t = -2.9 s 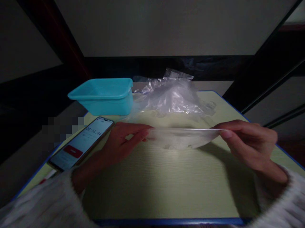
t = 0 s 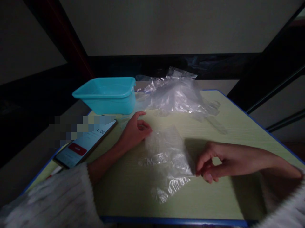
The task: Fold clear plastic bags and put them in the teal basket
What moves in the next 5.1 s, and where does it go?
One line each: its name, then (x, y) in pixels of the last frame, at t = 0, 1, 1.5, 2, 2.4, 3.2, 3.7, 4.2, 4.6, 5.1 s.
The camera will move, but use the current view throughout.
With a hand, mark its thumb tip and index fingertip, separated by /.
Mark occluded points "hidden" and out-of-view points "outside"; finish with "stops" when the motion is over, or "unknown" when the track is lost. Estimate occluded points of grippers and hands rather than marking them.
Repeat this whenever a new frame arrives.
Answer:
clear plastic disposable glove: (167, 161) (168, 160) (171, 160) (168, 151) (167, 150) (168, 148) (167, 146) (166, 148) (166, 146) (172, 157)
left hand: (152, 130)/(147, 116) (147, 125)/(146, 119) (166, 144)/(172, 132) (193, 215)/(198, 171) (194, 223)/(200, 175) (191, 206)/(204, 180) (194, 192)/(202, 183) (192, 192)/(209, 183) (190, 198)/(204, 182) (178, 168)/(173, 134)
right hand: (199, 173)/(200, 181) (188, 170)/(175, 131) (190, 140)/(176, 127) (207, 147)/(185, 149) (204, 147)/(183, 149) (207, 149)/(185, 151) (194, 137)/(178, 137) (184, 129)/(173, 128) (184, 130)/(173, 124) (174, 158)/(169, 131)

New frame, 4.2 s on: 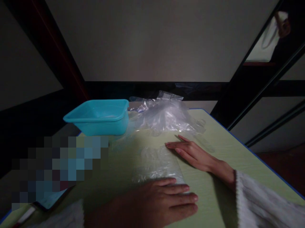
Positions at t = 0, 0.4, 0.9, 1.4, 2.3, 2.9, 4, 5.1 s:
clear plastic disposable glove: (158, 172) (158, 170) (165, 183) (165, 182) (164, 171) (169, 174) (165, 165) (170, 168)
left hand: (186, 226)/(202, 212) outside/(197, 211) (171, 194)/(165, 156) (172, 198)/(163, 158) (162, 182)/(154, 149) (172, 201)/(166, 158) outside/(181, 187) (161, 182)/(170, 176)
right hand: (174, 151)/(165, 149) (175, 152)/(164, 145) (167, 183)/(161, 152) (167, 196)/(161, 154) (173, 185)/(165, 149) (175, 183)/(167, 147) (187, 190)/(172, 146) (199, 187)/(201, 196)

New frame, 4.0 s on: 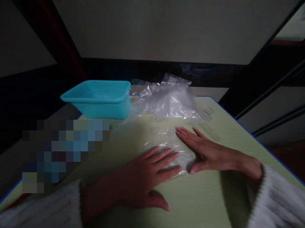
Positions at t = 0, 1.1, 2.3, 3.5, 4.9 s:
clear plastic disposable glove: (168, 149) (172, 153) (173, 154) (168, 148) (171, 143)
left hand: (171, 210)/(184, 170) (163, 165)/(173, 160) (164, 167)/(173, 163) (159, 145)/(160, 149) (156, 147)/(156, 152)
right hand: (189, 174)/(176, 132) (202, 172)/(203, 180) (200, 170)/(195, 174) (191, 155)/(188, 158) (187, 137)/(191, 142)

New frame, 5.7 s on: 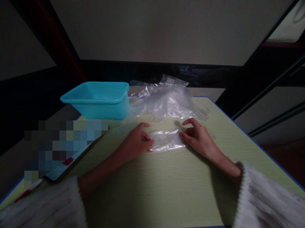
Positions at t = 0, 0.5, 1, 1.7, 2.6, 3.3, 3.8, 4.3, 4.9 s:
clear plastic disposable glove: (167, 141) (167, 139) (168, 137) (167, 137) (167, 136) (169, 138) (164, 136) stops
left hand: (152, 142)/(151, 128) (153, 142)/(152, 128) (154, 141)/(151, 125) (151, 139)/(148, 122) (141, 130)/(143, 120) (162, 156)/(169, 142) (155, 145)/(159, 134) (158, 160)/(161, 162) (157, 160)/(158, 160)
right hand: (180, 133)/(183, 127) (180, 131)/(182, 125) (182, 130)/(182, 125) (183, 132)/(180, 125) (185, 134)/(180, 128) (195, 134)/(187, 127) (184, 143)/(178, 142) (180, 149)/(178, 152) (180, 147)/(180, 151)

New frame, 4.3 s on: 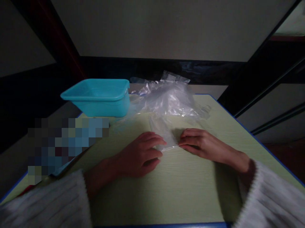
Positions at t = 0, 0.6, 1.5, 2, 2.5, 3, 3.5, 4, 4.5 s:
left hand: (159, 157)/(161, 159) (158, 157)/(158, 158) (157, 155)/(160, 152) (156, 156)/(161, 150) (156, 155)/(161, 152) (157, 156)/(161, 152) (155, 149)/(159, 143) (160, 157)/(164, 136) (155, 140)/(161, 127)
right hand: (180, 147)/(178, 150) (180, 145)/(181, 148) (181, 146)/(185, 150) (184, 147)/(177, 147) (184, 150)/(182, 153) (173, 185)/(161, 150) (175, 198)/(161, 153) (174, 198)/(160, 154) (172, 206)/(157, 157)

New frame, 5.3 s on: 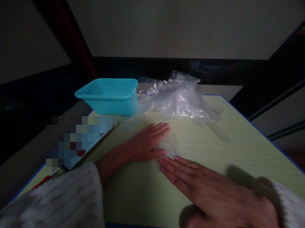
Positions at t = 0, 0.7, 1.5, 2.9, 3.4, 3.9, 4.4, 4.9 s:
clear plastic disposable glove: (167, 146) (166, 151) (166, 150) (165, 150) (165, 151) (165, 151) (165, 150) (169, 156)
left hand: (166, 152)/(170, 130) (161, 149)/(161, 128) (155, 130)/(161, 127) (159, 130)/(161, 133) (159, 129)/(161, 132) (161, 128)/(160, 129) (162, 128)/(162, 130) (166, 141)/(173, 137)
right hand: outside/(160, 170) (178, 164)/(171, 138) (175, 163)/(169, 143) (176, 160)/(170, 137) (177, 158)/(170, 136) (180, 159)/(171, 135) (182, 158)/(171, 129) (183, 142)/(178, 127)

